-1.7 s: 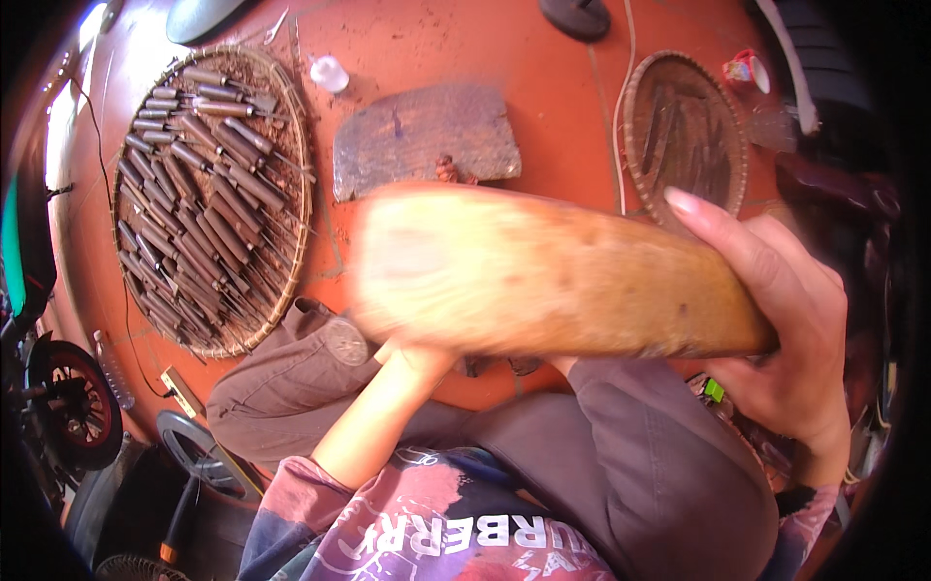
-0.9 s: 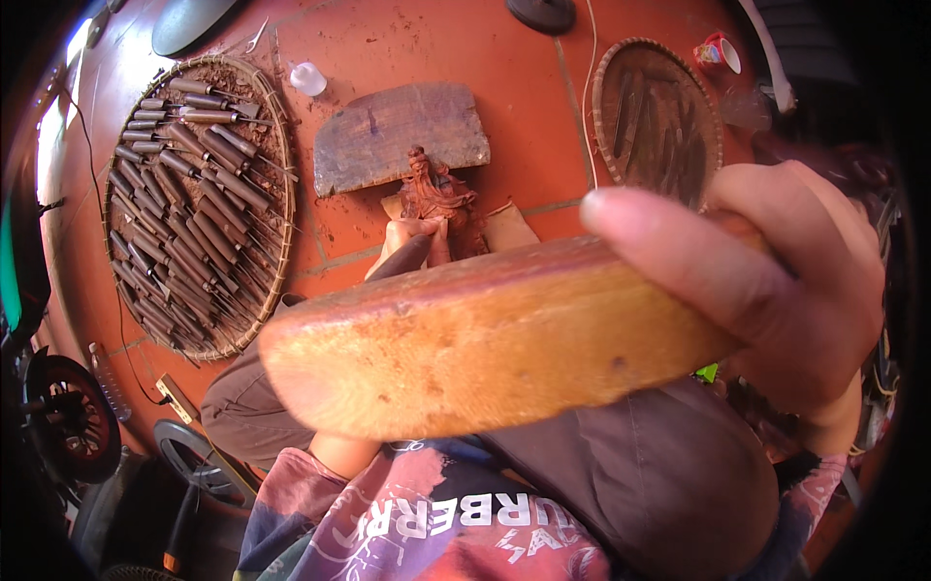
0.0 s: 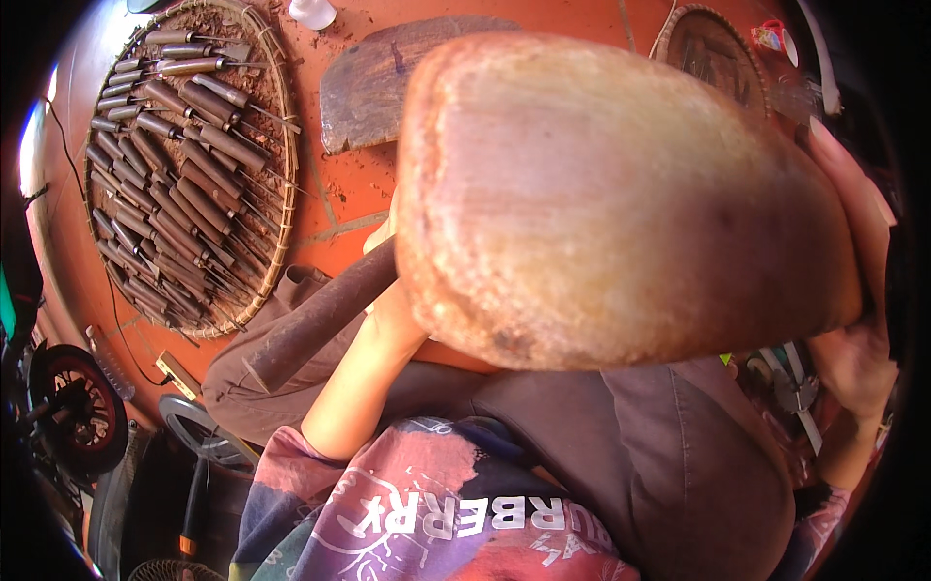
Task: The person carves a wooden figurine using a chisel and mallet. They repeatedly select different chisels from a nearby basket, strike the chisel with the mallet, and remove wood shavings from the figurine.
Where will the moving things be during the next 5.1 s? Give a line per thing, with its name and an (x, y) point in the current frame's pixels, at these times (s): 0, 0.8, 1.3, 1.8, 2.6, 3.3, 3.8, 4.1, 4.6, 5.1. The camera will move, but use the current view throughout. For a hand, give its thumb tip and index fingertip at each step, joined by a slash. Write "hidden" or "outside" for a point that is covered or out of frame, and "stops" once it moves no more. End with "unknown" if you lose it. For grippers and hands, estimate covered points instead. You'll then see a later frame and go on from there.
wooden mallet: (626, 211) (605, 258) (675, 214) (584, 118) (620, 98) (168, 31) (309, 35) (474, 90) (685, 247) (688, 241)
narrow chisel with long brown handle: (356, 288) (340, 296) (316, 279) (290, 259) (347, 211) (357, 140) (398, 87) (339, 207) (331, 196) (339, 213)
left hand: (488, 234)/(478, 201) (495, 242)/(488, 201) (465, 212)/(459, 178) (442, 224)/(432, 187) (456, 194)/(439, 189) (466, 174)/(458, 171) (479, 163)/(471, 151) (452, 307)/(426, 274) (412, 262)/(390, 241) (451, 196)/(425, 189)
right hand: (792, 283)/(825, 139) (779, 292)/(784, 151) unknown

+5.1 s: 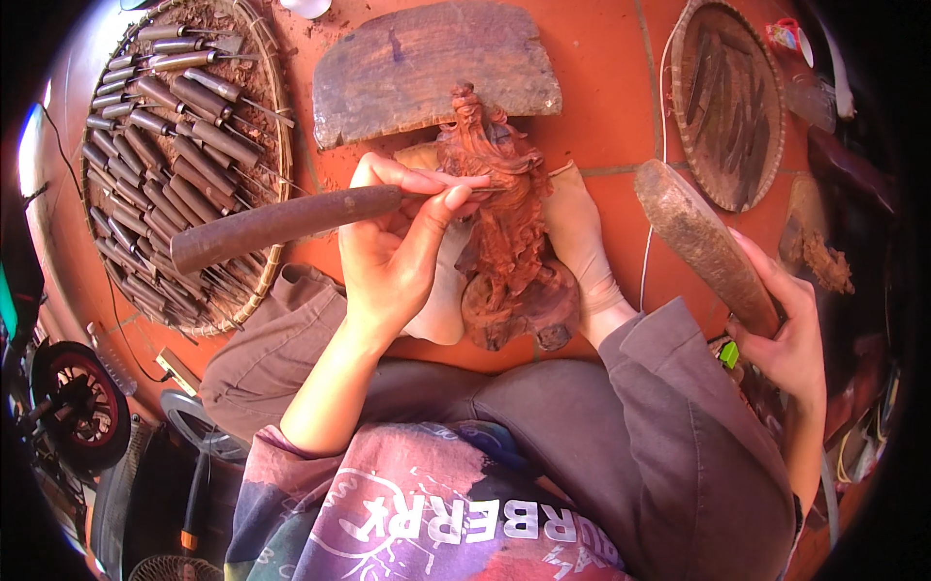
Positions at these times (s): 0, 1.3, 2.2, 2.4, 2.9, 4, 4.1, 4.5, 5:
wooden mallet: (708, 250) (664, 214) (364, 439) (612, 192) (750, 291) (774, 249) (768, 230) (745, 200) (710, 232)
narrow chisel with long brown handle: (335, 211) (354, 230) (223, 269) (193, 280) (323, 345) (304, 180) (299, 191) (327, 229) (349, 236)
left hand: (457, 193)/(429, 185) (459, 197)/(439, 191) (455, 209)/(457, 194) (421, 219)/(386, 182) (458, 274)/(435, 281) (346, 203)/(323, 140) (362, 215)/(366, 181) (459, 220)/(427, 213) (465, 208)/(437, 198)
right hand: (747, 331)/(732, 238) (764, 288)/(724, 172) unknown

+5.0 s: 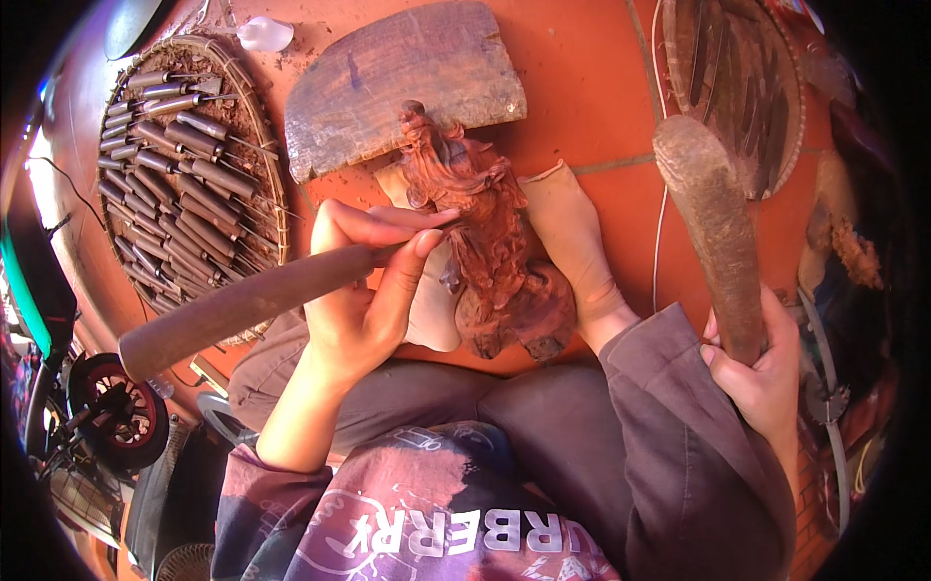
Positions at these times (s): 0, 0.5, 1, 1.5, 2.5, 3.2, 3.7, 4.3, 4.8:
wooden mallet: (716, 232) (720, 228) (721, 228) (674, 86) (881, 226) (859, 279) (863, 283) (870, 276) hidden
narrow chisel with long brown handle: (313, 276) (314, 264) (307, 248) (369, 197) (660, 288) (691, 305) (683, 306) (685, 296) (659, 274)
left hand: (424, 235)/(392, 230) (433, 226)/(425, 219) (441, 218)/(425, 218) (454, 209)/(445, 190) (622, 325)/(658, 222) (712, 395)/(738, 313) (706, 400)/(732, 313) (714, 374)/(725, 296) (694, 374)/(705, 241)

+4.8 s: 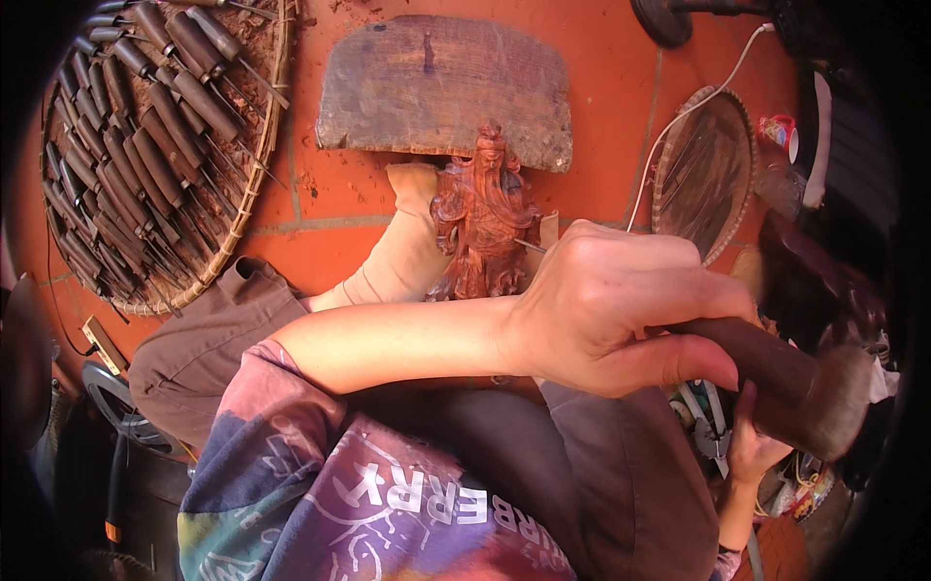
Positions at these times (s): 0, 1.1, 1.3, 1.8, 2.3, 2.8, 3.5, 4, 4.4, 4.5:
wooden mallet: (815, 410) (815, 373) (813, 359) (801, 349) (755, 320) (754, 321) (746, 321) (762, 373) (711, 381) (718, 393)
narrow chisel with long brown handle: (698, 331) (703, 296) (708, 286) (692, 390) (658, 298) (651, 298) (639, 308) (642, 311) (643, 322) (643, 327)
left hand: (712, 389)/(730, 318) (722, 338)/(738, 281) (725, 326)/(740, 263) (708, 401)/(742, 351) (692, 337)/(721, 290) (688, 341)/(712, 295) (673, 354)/(686, 313) (676, 356)/(691, 315) (664, 370)/(688, 329) (663, 373)/(687, 334)
right hand: (744, 389)/(791, 350) (740, 379)/(760, 360) (741, 371)/(759, 357) (722, 383)/(737, 361) (701, 381)/(714, 365) (695, 382)/(711, 364) (691, 382)/(707, 367) (678, 384)/(700, 360) (655, 373)/(675, 356) (655, 373)/(676, 358)

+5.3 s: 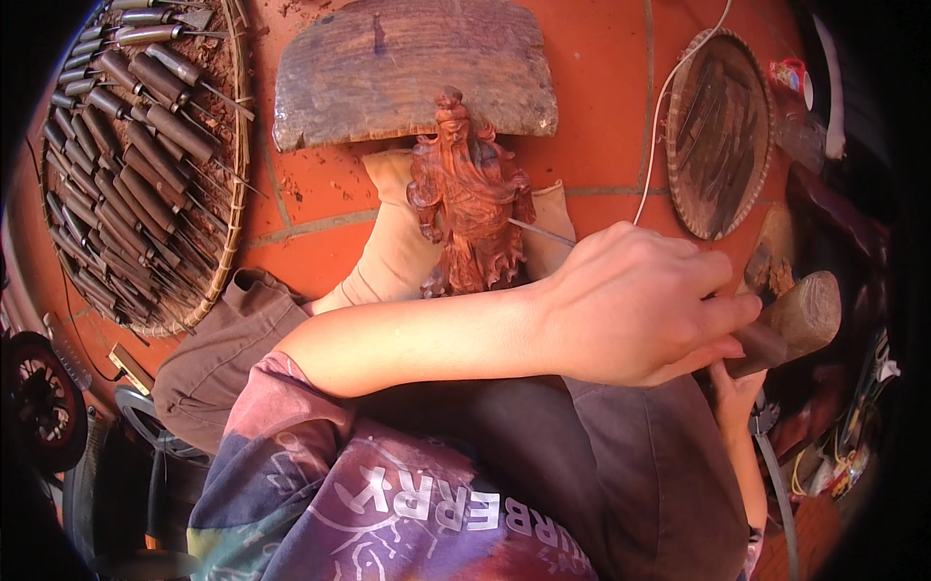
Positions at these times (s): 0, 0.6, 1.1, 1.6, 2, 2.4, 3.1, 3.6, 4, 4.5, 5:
wooden mallet: (788, 322) (777, 323) (776, 323) (785, 319) (780, 320) (792, 307) (839, 234) (736, 151) (628, 415) (612, 402) (620, 366)
narrow chisel with long brown handle: (676, 298) (661, 282) (660, 276) (668, 287) (661, 278) (681, 237) (715, 265) (656, 338) (501, 278) (189, 141) (173, 210)
left hand: (715, 356)/(734, 314) (705, 332)/(727, 289) (703, 330)/(726, 284) (705, 343)/(734, 296) (704, 333)/(732, 286) (725, 274)/(745, 222) (757, 292)/(787, 214) (685, 364)/(708, 305) (479, 324)/(474, 285) (162, 165)/(155, 180) (99, 314)/(98, 306)
right hand: (710, 355)/(723, 331) (696, 354)/(723, 310) (697, 353)/(720, 314) (699, 357)/(723, 317) (698, 355)/(727, 306) (718, 344)/(741, 314) (775, 300)/(793, 257) (714, 269)/(723, 222) (662, 418)/(669, 382) (650, 412)/(656, 388) (656, 406)/(659, 370)

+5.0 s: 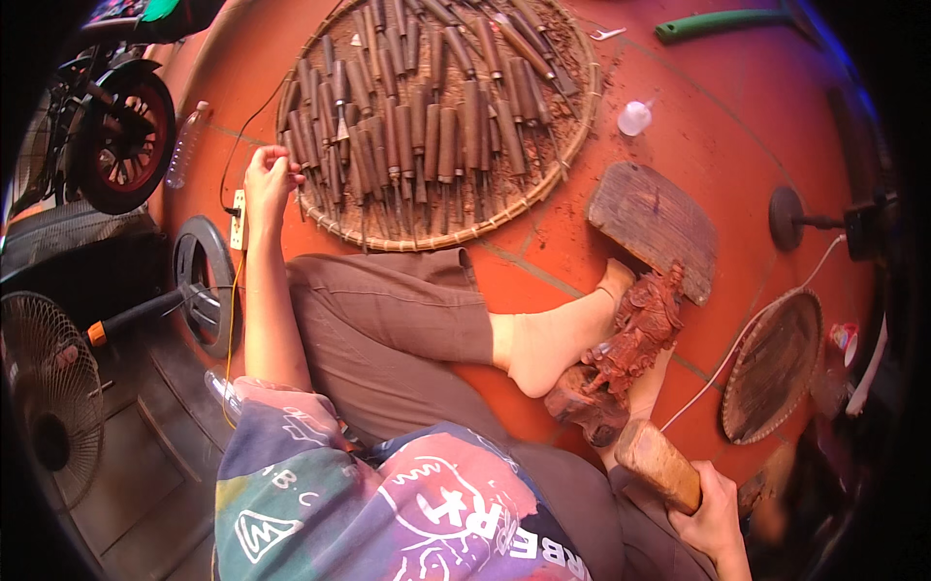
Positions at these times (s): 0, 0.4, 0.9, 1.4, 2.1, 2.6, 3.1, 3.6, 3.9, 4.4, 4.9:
wooden mallet: (659, 466) (632, 473) (625, 484) (715, 465) (794, 470) (790, 464) (786, 462) (791, 475) (807, 480) (849, 442) (833, 428)
thin chisel with dark handle: hidden hidden (406, 130) (431, 107) (722, 409) (721, 405) (719, 403) (731, 394) (744, 390) (743, 361) (746, 346)
left hand: (287, 157)/(290, 152) (329, 146)/(334, 153) (424, 151)/(406, 151) (457, 139)/(440, 123) (739, 450)/(726, 425) (735, 442)/(724, 416) (733, 441)/(724, 415) (751, 431)/(748, 404) (763, 426)/(763, 391) (770, 389)/(760, 358) (760, 363)/(751, 341)
right hand: (667, 505)/(683, 476) (664, 504)/(672, 472) (669, 506)/(678, 472) (699, 501)/(721, 469) (713, 500)/(741, 473) (710, 497)/(730, 483) (708, 495)/(734, 474) (714, 495)/(745, 470) (737, 496)/(768, 473) (782, 488)/(811, 456) (781, 497)/(826, 441)

